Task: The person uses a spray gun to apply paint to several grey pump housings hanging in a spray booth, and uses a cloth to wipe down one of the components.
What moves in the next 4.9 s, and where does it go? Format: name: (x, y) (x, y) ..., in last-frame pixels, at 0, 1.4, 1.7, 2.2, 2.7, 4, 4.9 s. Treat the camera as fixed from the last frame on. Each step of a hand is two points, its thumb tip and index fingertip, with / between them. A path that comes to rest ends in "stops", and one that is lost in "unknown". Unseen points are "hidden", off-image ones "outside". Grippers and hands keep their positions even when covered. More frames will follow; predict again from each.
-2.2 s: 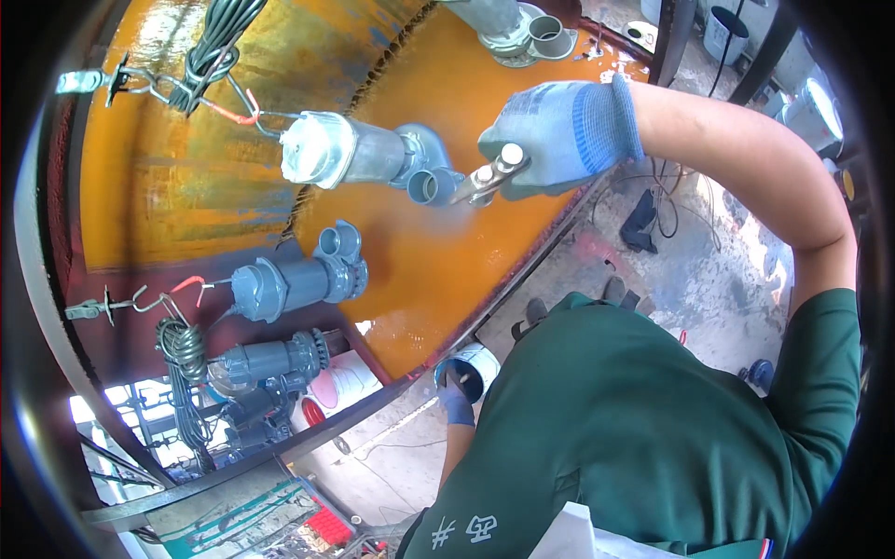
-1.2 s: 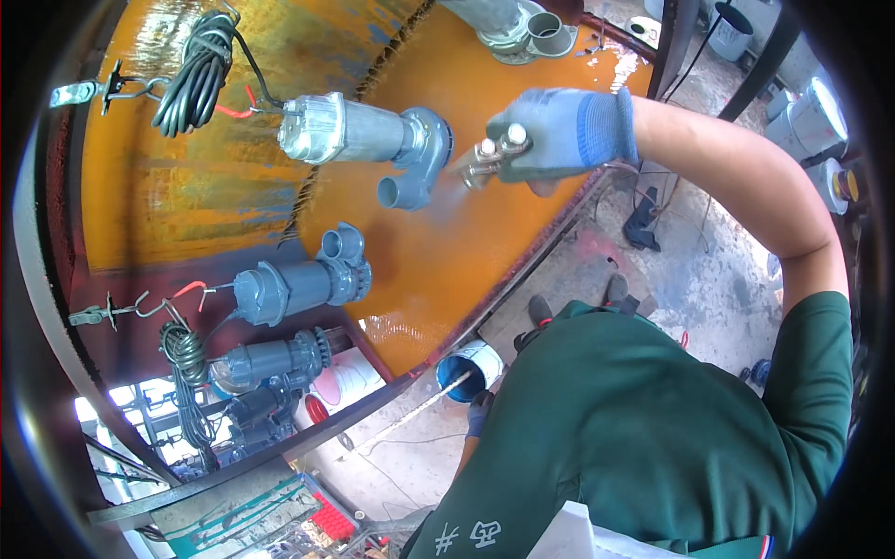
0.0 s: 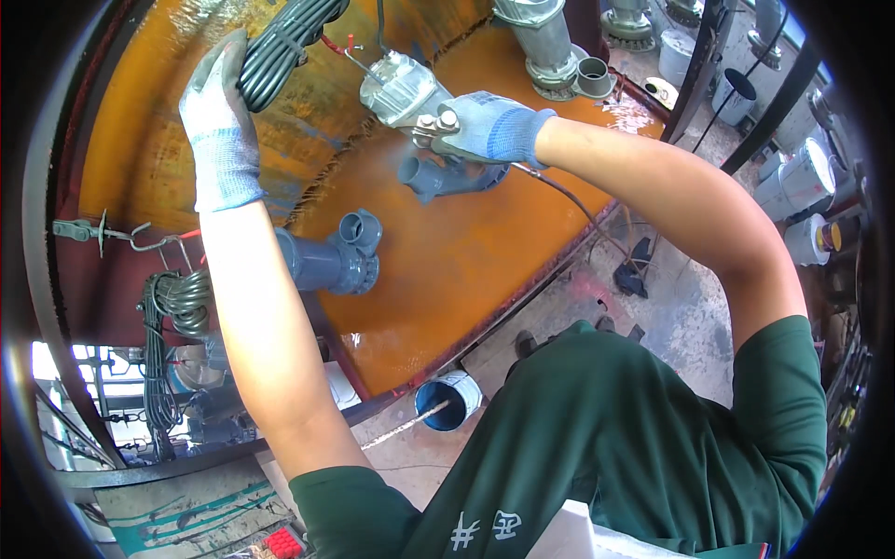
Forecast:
metal spray gun: (436, 129) (543, 142) (517, 155) (550, 167) (570, 171) (578, 185) (614, 137)
grey pump housing: (417, 109) (428, 134) (421, 128) (441, 116) (473, 126) (511, 107) (464, 136)
coiled black power cable: (284, 45) (328, 10) (328, 20) (314, 19) (314, 12) (326, 24) (289, 22)
left hand: (242, 56)/(247, 30) outside/(308, 8) outside/(289, 7) (251, 50)/(265, 39) (237, 36)/(244, 45) (220, 80)/(229, 76) (197, 104)/(204, 95)
right hand: (432, 151)/(443, 159) (558, 160)/(572, 153) (525, 175)/(531, 168) (560, 182)/(567, 178) (573, 193)/(578, 192) (584, 195)/(588, 183) (619, 156)/(620, 158)

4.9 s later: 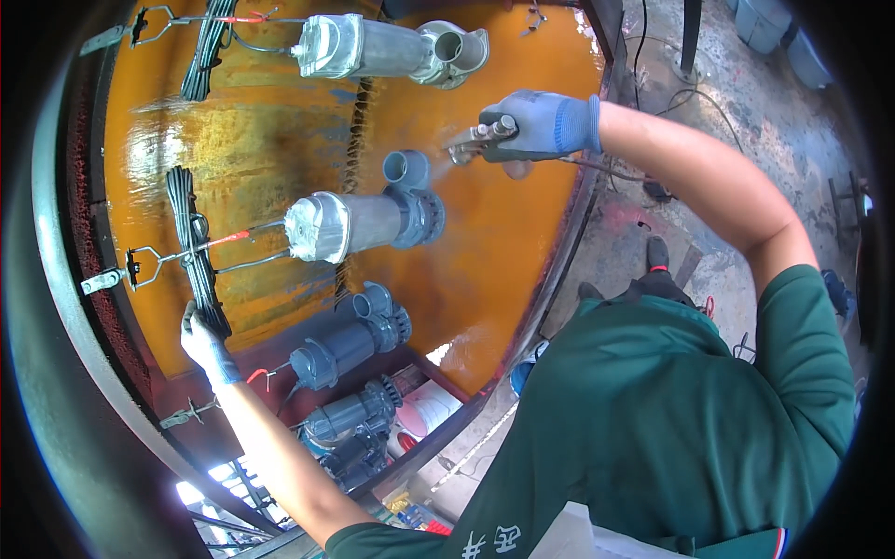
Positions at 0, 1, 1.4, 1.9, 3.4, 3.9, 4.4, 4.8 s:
metal spray gun: (481, 138) (522, 170) (562, 227) (548, 224) (544, 261) (534, 228) (525, 287) (538, 264)
coiled black power cable: (194, 249) (188, 228) (194, 235) (192, 245) (188, 231) (186, 225) (183, 204) (184, 212)
left hand: (194, 311)/(195, 299) (199, 291)/(198, 282) (203, 300)/(200, 291) (205, 301)/(199, 295) (197, 293)/(196, 280) (179, 290)/(171, 285) (169, 201)/(154, 182) (160, 204)/(172, 177)
right hand: (496, 158)/(505, 152) (536, 185)/(542, 171) (572, 237)/(575, 224) (552, 253)/(553, 244) (550, 269)/(558, 264) (540, 257)/(548, 249) (533, 292)/(539, 273) (547, 278)/(555, 264)

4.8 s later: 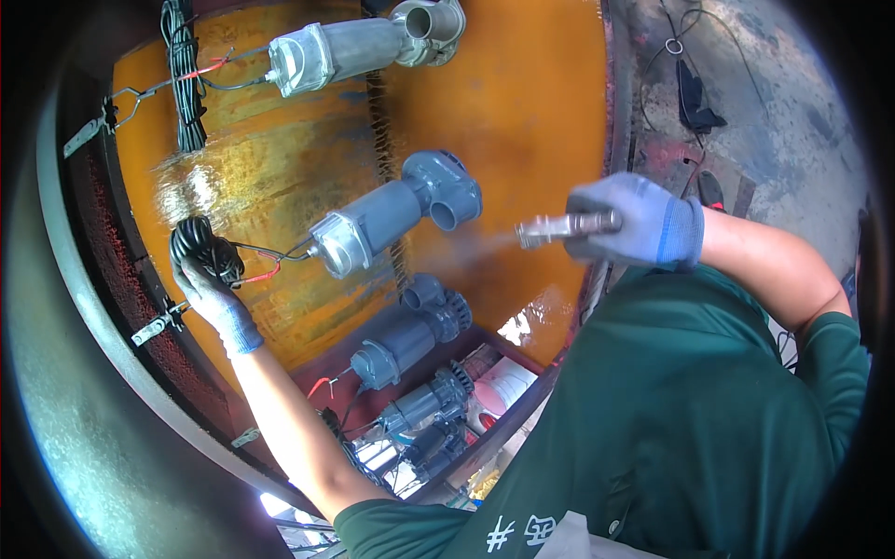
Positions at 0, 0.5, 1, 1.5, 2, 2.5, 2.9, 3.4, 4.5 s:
metal spray gun: (565, 228) (556, 156) (516, 218) (512, 207) (531, 225) (535, 185) (545, 164) (551, 142) (540, 212)
coiled black power cable: (207, 252) (214, 266) (221, 271) (220, 275) (221, 272) (225, 275) (227, 273) (226, 271) (228, 280)
left hand: (182, 251)/(188, 224) (192, 299)/(187, 275) (211, 330)/(208, 310) (216, 337)/(212, 317) (221, 338)/(217, 317) (230, 352)/(225, 332) (237, 363)/(234, 345) (237, 355)/(239, 336) (241, 344)/(241, 337)
right hand: (577, 242)/(585, 224) (560, 193)/(571, 182) (534, 240)/(535, 219) (523, 235)/(527, 210) (542, 241)/(551, 215) (544, 206)/(557, 197) (555, 189)/(563, 175) (556, 178)/(561, 163) (550, 226)/(560, 210)

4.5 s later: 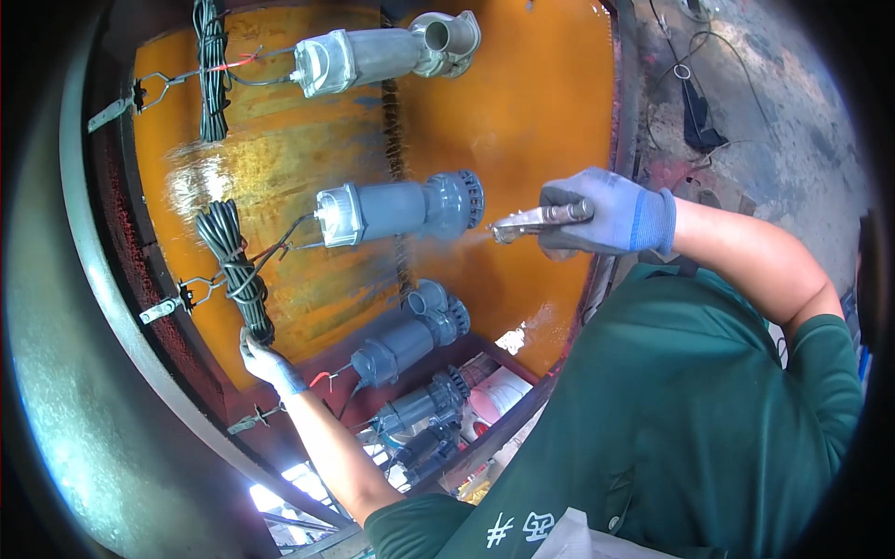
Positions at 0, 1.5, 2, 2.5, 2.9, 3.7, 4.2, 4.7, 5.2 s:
metal spray gun: (540, 219) (554, 165) (561, 180) (558, 188) (556, 188) (564, 164) (543, 170) (479, 144) (276, 225)
grey pump housing: (396, 208) (404, 207) (421, 205) (420, 199) (414, 205) (409, 212) (391, 221) (314, 294) (296, 371)
coiled black power cable: (238, 271) (241, 270) (246, 265) (257, 289) (264, 296) (258, 304) (252, 308) (220, 334) (217, 373)
left hand: (245, 334)/(246, 327) (248, 332)/(232, 328) (204, 269)/(197, 249) (225, 316)/(215, 296) (241, 333)/(229, 321) (254, 343)/(238, 333) (262, 345)/(245, 338) (265, 336)/(254, 333) (275, 324)/(253, 324)
right hand: (548, 233)/(558, 219) (554, 192)/(558, 187) (560, 203)/(566, 204) (563, 209)/(570, 206) (563, 217)/(570, 209) (570, 190)/(578, 180) (555, 190)/(562, 177) (494, 160)/(493, 139) (312, 260)/(295, 213)

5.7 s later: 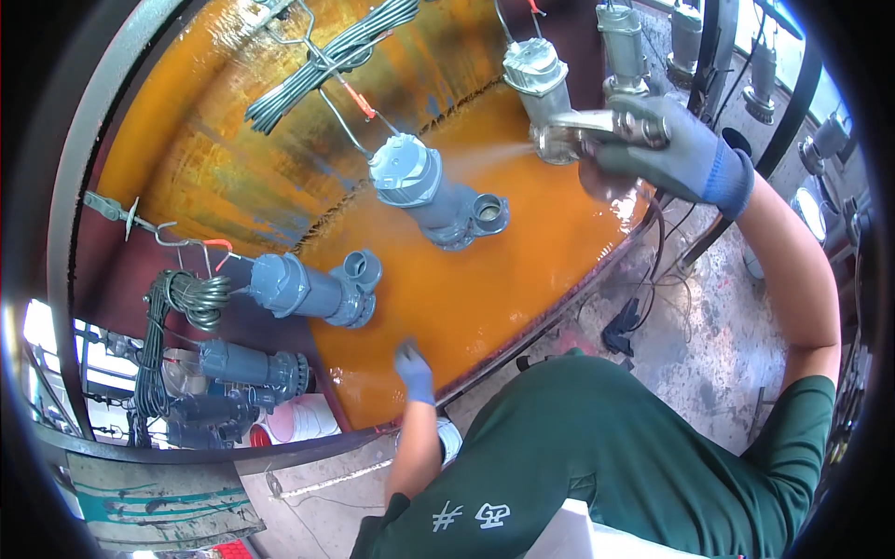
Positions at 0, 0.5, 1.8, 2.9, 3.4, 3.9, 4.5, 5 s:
metal spray gun: (593, 134) (556, 92) (556, 74) (592, 135) (603, 186) (607, 197) (627, 159) (573, 141)
grey pump housing: (427, 193) (427, 193) (427, 193) (427, 193) (427, 193) (427, 193) (471, 180) (448, 173)
coiled black power cable: (330, 61) (330, 61) (330, 61) (330, 61) (330, 61) (330, 61) (321, 84) (320, 82)
left hand: (403, 348)/(406, 343) (446, 442)/(447, 444) (457, 439)/(457, 440) (459, 430)/(457, 434) (440, 396)/(438, 398) (253, 162)/(219, 153) (271, 136)/(254, 125) (280, 137)/(267, 123)
right hand: (602, 157)/(597, 135) (573, 116)/(559, 104) (591, 100)/(580, 85) (603, 166)/(600, 132) (617, 205)/(616, 183) (617, 224)/(607, 189) (635, 197)/(627, 155) (583, 171)/(580, 133)

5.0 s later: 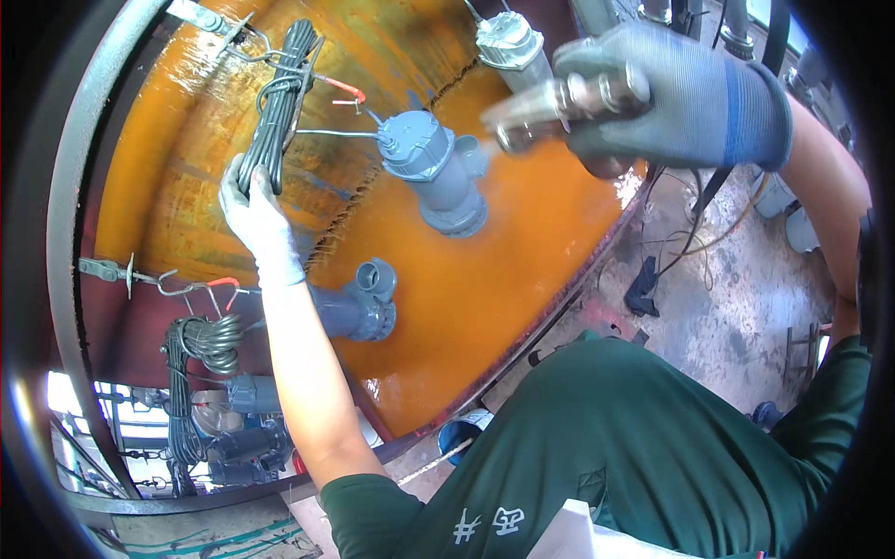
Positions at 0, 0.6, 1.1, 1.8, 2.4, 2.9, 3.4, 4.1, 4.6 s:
metal spray gun: (562, 109) (447, 34) (436, 52) (592, 228) (648, 180) (647, 282) (514, 168) (501, 181) (598, 129)
grey pump housing: (434, 170) (422, 190) (430, 191) (429, 178) (440, 180) (442, 189) (429, 202) (436, 174) (453, 169)
coiled black power cable: (280, 106) (295, 78) (286, 88) (284, 102) (294, 97) (316, 77) (362, 43) (360, 53) (374, 51)
left hand: (254, 171)/(239, 159) (234, 155)/(234, 137) (245, 146)/(246, 132) (252, 160)/(236, 151) (255, 169)/(236, 153) (231, 150)/(194, 134) (330, 31)/outside (308, 14)/outside (278, 83)/(290, 61)
right hand: (580, 140)/(567, 99) (452, 68)/(461, 56) (459, 78)/(498, 86) (606, 239)/(599, 215) (642, 223)/(641, 189) (651, 298)/(652, 289) (533, 195)/(553, 188) (517, 212)/(530, 206) (603, 153)/(599, 149)

